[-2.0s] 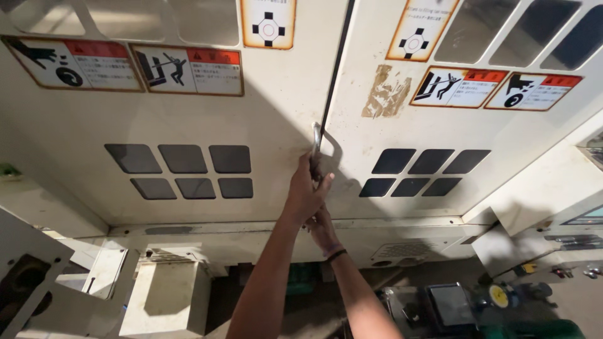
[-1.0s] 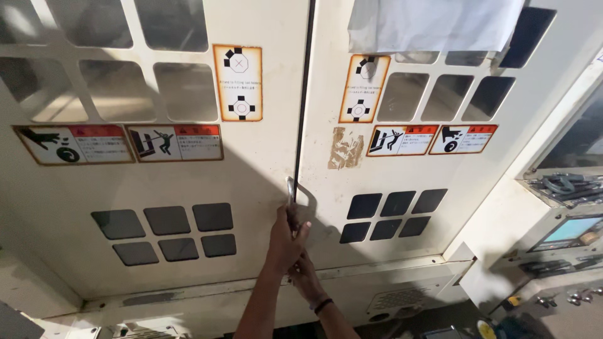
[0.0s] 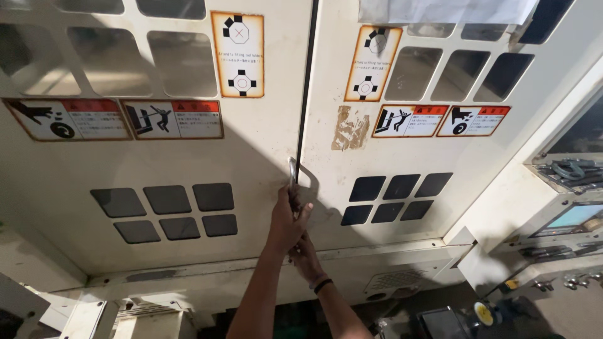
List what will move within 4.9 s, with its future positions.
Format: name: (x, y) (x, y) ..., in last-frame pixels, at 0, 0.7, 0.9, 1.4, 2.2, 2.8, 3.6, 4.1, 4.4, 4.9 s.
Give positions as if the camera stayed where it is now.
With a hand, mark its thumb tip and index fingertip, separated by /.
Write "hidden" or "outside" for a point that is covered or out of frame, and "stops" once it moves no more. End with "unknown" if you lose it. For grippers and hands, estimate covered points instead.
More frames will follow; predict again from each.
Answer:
cream sliding machine door with large metal handle: (158, 163) (157, 162) (157, 162) (157, 163) (170, 169) stops
right hand: (289, 246)/(285, 239) (288, 246)/(284, 240) (289, 244)/(284, 240) (290, 248)/(287, 238) (294, 245)/(292, 232) (294, 249)/(293, 238) (296, 252)/(294, 237) (296, 252)/(292, 249) (295, 252)/(291, 248) (295, 247)/(292, 242)

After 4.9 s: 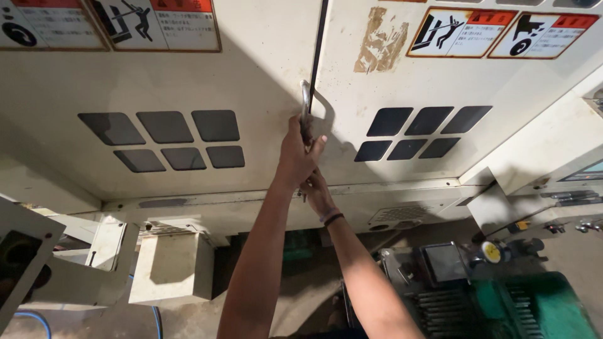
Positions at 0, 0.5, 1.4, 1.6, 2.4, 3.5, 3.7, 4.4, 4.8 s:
cream sliding machine door with large metal handle: (154, 82) (156, 81) (157, 83) (159, 82) (168, 88) (174, 96) (175, 94) (164, 94) (176, 90)
cream sliding machine door with torn sticker residue: (443, 83) (443, 85) (442, 85) (441, 85) (442, 83) (434, 93) (434, 93) (439, 107) (451, 107)
left hand: (323, 137)/(307, 118) (323, 138)/(307, 117) (323, 138)/(307, 118) (323, 139)/(308, 118) (324, 137)/(308, 117) (322, 137)/(309, 119) (320, 136)/(309, 120) (313, 133)/(308, 128) (313, 130)/(307, 124)
right hand: (301, 181)/(298, 175) (300, 182)/(296, 174) (300, 183)/(297, 172) (299, 183)/(299, 171) (302, 186)/(298, 177) (304, 187)/(306, 170) (302, 187)/(302, 173) (317, 184)/(298, 176) (317, 181)/(301, 177)

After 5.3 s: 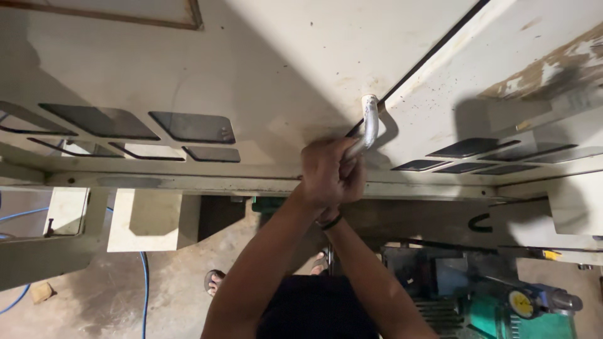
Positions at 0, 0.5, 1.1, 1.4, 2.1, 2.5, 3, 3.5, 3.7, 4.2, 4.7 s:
cream sliding machine door with large metal handle: (104, 68) (102, 74) (91, 59) (97, 60) (98, 62) (94, 58) (92, 53) stops
right hand: (325, 186)/(312, 169) (324, 182)/(312, 169) (308, 173)/(311, 158) (311, 169)/(323, 153) (301, 183)/(317, 160) stops

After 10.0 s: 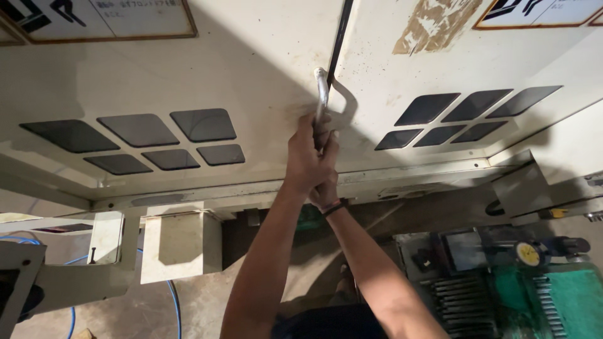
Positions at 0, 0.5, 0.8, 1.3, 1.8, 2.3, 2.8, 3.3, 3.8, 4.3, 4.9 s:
cream sliding machine door with large metal handle: (126, 78) (125, 77) (125, 79) (124, 75) (123, 75) (122, 74) (114, 76) (110, 78) (98, 78) (31, 85) (37, 80)
cream sliding machine door with torn sticker residue: (491, 61) (495, 60) (495, 61) (493, 59) (495, 61) (496, 58) (505, 56) (506, 58) (503, 61) (503, 61) (494, 57)
left hand: (335, 135)/(325, 118) (337, 134)/(323, 115) (336, 135)/(325, 118) (336, 134)/(325, 117) (335, 133)/(324, 118) (337, 130)/(329, 118) (340, 132)/(332, 121) (341, 134)/(330, 125) (325, 134)/(313, 127) (279, 127)/(264, 127) (285, 123)/(269, 124)
right hand: (302, 175)/(306, 157) (302, 174)/(307, 156) (303, 173)/(308, 156) (303, 174)/(308, 156) (305, 173)/(310, 152) (309, 176)/(308, 174) (310, 172)/(309, 157) (312, 170)/(312, 165) (314, 171)/(319, 166) (318, 168)/(322, 166) (316, 164)/(320, 159)

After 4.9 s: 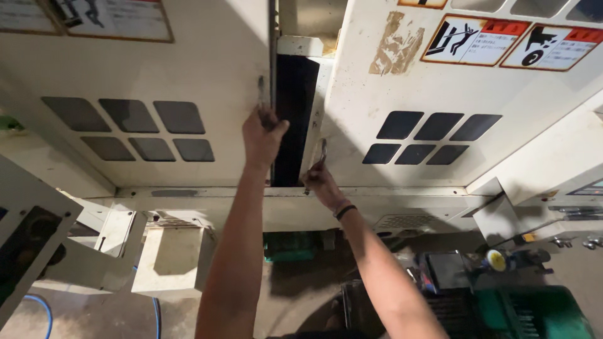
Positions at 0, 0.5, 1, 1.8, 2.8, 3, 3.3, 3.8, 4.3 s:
cream sliding machine door with large metal handle: (119, 69) (162, 72) (177, 73) (175, 71) (167, 70) (167, 70) (167, 69) (166, 71) (98, 72)
cream sliding machine door with torn sticker residue: (454, 90) (456, 85) (454, 91) (456, 89) (458, 88) (459, 88) (457, 88) (457, 89) (475, 93)
left hand: (286, 122)/(273, 121) (318, 125)/(307, 122) (319, 124)/(308, 121) (319, 124)/(308, 121) (317, 126)/(308, 121) (316, 127)/(308, 121) (317, 126)/(307, 120) (315, 128)/(305, 123) (254, 126)/(241, 127)
right hand: (311, 174)/(315, 169) (307, 177)/(312, 172) (310, 177)/(315, 169) (311, 177)/(314, 170) (308, 184)/(313, 182) (308, 185)/(312, 180) (308, 182)/(312, 181) (309, 182)/(314, 178) (327, 185)/(327, 179)

